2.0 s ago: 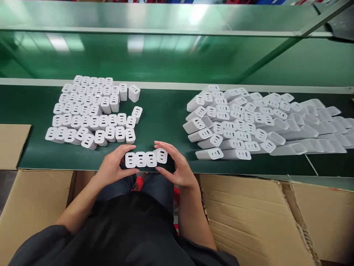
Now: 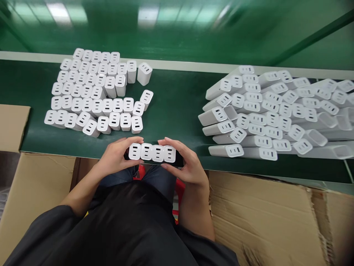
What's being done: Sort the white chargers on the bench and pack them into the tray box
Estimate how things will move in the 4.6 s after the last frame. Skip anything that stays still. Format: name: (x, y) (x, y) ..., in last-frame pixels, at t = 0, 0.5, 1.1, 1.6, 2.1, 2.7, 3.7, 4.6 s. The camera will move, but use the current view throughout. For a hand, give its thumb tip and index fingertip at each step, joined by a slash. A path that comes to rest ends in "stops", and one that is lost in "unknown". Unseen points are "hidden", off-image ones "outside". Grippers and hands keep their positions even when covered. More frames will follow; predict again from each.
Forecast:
white charger: (134, 151) (135, 151) (134, 141) (132, 147) (132, 150) (135, 147) (140, 154) (139, 154)
white charger: (146, 151) (147, 151) (155, 152) (155, 152) (155, 152) (155, 152) (151, 155) (152, 155)
pair of white chargers: (164, 154) (164, 153) (152, 137) (157, 136) (159, 136) (188, 132) (212, 126) (212, 126)
left hand: (141, 159)/(142, 141) (142, 158)/(141, 143) (143, 146)/(137, 131) (142, 152)/(139, 137) (142, 154)/(140, 139) (142, 151)/(137, 136) (144, 163)/(145, 146) (145, 163)/(145, 146)
right hand: (161, 164)/(165, 139) (165, 162)/(167, 139) (147, 140)/(143, 126) (152, 133)/(150, 126) (156, 132)/(154, 127) (178, 131)/(182, 119) (147, 160)/(146, 145) (147, 160)/(145, 142)

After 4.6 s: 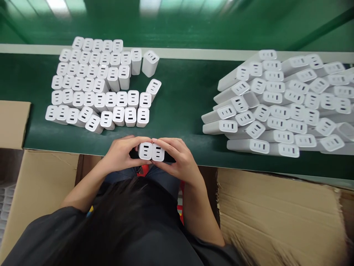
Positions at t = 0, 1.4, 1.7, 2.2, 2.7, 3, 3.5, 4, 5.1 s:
white charger: (145, 151) (214, 135) stops
white charger: (158, 152) hidden (207, 124) stops
white charger: (143, 117) (143, 117) (140, 116) (147, 138) (143, 144) (140, 143) (135, 138) (149, 141) (148, 144)
white charger: (131, 116) (131, 116) (128, 116) (139, 130) (137, 133) (132, 121) (133, 120) (136, 142) (135, 143)
white charger: (118, 115) (118, 115) (117, 115) (130, 124) (127, 121) (134, 142) (124, 145) stops
left hand: (151, 161)/(151, 143) (137, 145)/(138, 140) (128, 131)/(131, 116) (151, 153)/(143, 132) (140, 147)/(142, 136) (130, 149)/(135, 138) (138, 154)/(124, 132) (135, 151)/(134, 135) (135, 153)/(131, 129)
right hand: (153, 157)/(151, 138) (170, 131)/(179, 114) (137, 133)/(132, 115) (156, 158)/(147, 140) (144, 133)/(130, 123) (140, 148)/(136, 130) (146, 131)/(133, 121) (149, 149)/(147, 143) (134, 154)/(130, 128)

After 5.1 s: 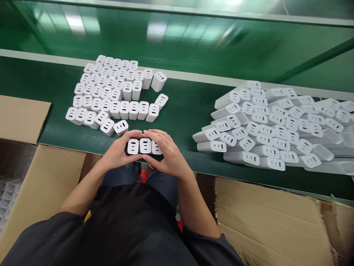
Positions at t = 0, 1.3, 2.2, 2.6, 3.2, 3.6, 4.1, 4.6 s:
white charger: (157, 147) (182, 126) (193, 122) stops
white charger: (145, 146) hidden (145, 137) (152, 128) stops
white charger: (133, 146) (142, 144) (123, 130) (128, 133) (129, 134) (134, 135) (133, 139) (133, 142)
pair of white chargers: (114, 127) (114, 127) (103, 121) (103, 122) (110, 128) (114, 139) (117, 138) (118, 141)
left hand: (143, 155)/(142, 133) (148, 149)/(155, 132) (119, 139)/(119, 130) (112, 138)/(112, 128) (114, 137)/(116, 132) (105, 142)/(118, 140) (124, 148)/(121, 123) (126, 154)/(123, 126)
right hand: (143, 155)/(143, 131) (177, 127)/(179, 115) (141, 139)/(138, 129) (133, 142)/(127, 133) (133, 143)/(130, 134) (135, 142)/(133, 135) (133, 145)/(132, 139) (133, 147)/(134, 143)

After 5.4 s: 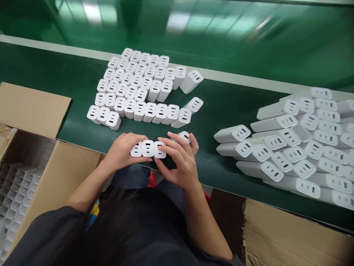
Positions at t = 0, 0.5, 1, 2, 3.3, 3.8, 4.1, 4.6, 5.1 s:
white charger: (184, 137) (184, 137) (184, 137) (179, 138) (227, 139) stops
white charger: (160, 149) (160, 149) (160, 151) hidden (161, 157) stops
left hand: (151, 158)/(147, 141) (151, 158)/(147, 141) (151, 158)/(148, 141) (145, 163)/(146, 133) (143, 159)/(149, 141) stops
right hand: (157, 154)/(159, 150) (157, 154)/(159, 149) (155, 156)/(155, 150) (175, 148)/(176, 136) (157, 161)/(158, 147) (156, 161)/(157, 144) (156, 160)/(157, 144) (155, 161)/(153, 147) (155, 161)/(154, 146)

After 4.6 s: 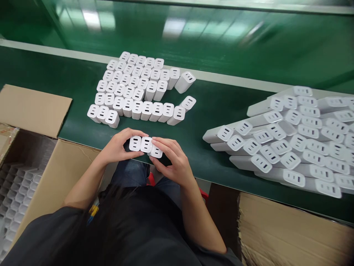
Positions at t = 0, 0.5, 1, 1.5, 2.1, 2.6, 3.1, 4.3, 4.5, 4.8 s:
white charger: (157, 149) (157, 149) (157, 147) (158, 148) (158, 146) (159, 145) (158, 147) (93, 165) (66, 170) (25, 169)
pair of white chargers: (141, 144) (140, 144) (141, 144) (141, 144) (141, 143) (141, 144) (140, 146) (99, 182) (76, 185) (39, 175)
left hand: (143, 153)/(145, 137) (143, 153)/(146, 137) (143, 153)/(146, 137) (143, 153)/(145, 138) (144, 151)/(145, 136) (144, 152)/(145, 137) (148, 158)/(148, 133) (67, 186)/(77, 164) (21, 225)/(33, 209) outside/(2, 218)
right hand: (152, 156)/(150, 142) (153, 156)/(151, 141) (153, 156)/(156, 137) (154, 155)/(152, 150) (155, 153)/(153, 141) (155, 153)/(155, 139) (155, 155)/(158, 137) (106, 176)/(95, 172) (84, 178)/(69, 176) (42, 171)/(32, 168)

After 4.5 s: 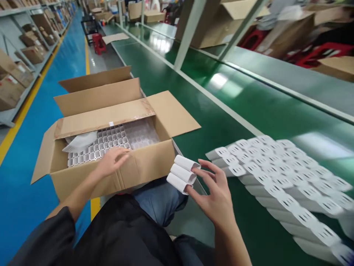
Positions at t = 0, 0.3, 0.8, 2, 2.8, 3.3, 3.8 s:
white charger: (186, 163) (140, 129) (131, 120) hidden hidden hidden hidden
pair of white chargers: (181, 179) (141, 138) (131, 126) hidden hidden hidden hidden
left hand: (128, 156)/(130, 153) (102, 137)/(101, 134) (94, 127)/(89, 114) (96, 130)/(91, 116) (99, 131)/(95, 118) (102, 136)/(99, 122) (115, 149)/(118, 135)
right hand: (189, 181)/(189, 171) (145, 139)/(143, 132) (129, 126)/(130, 121) (131, 120)/(133, 118) (129, 118)/(131, 116) (133, 127)/(130, 124) (197, 158)/(194, 152)

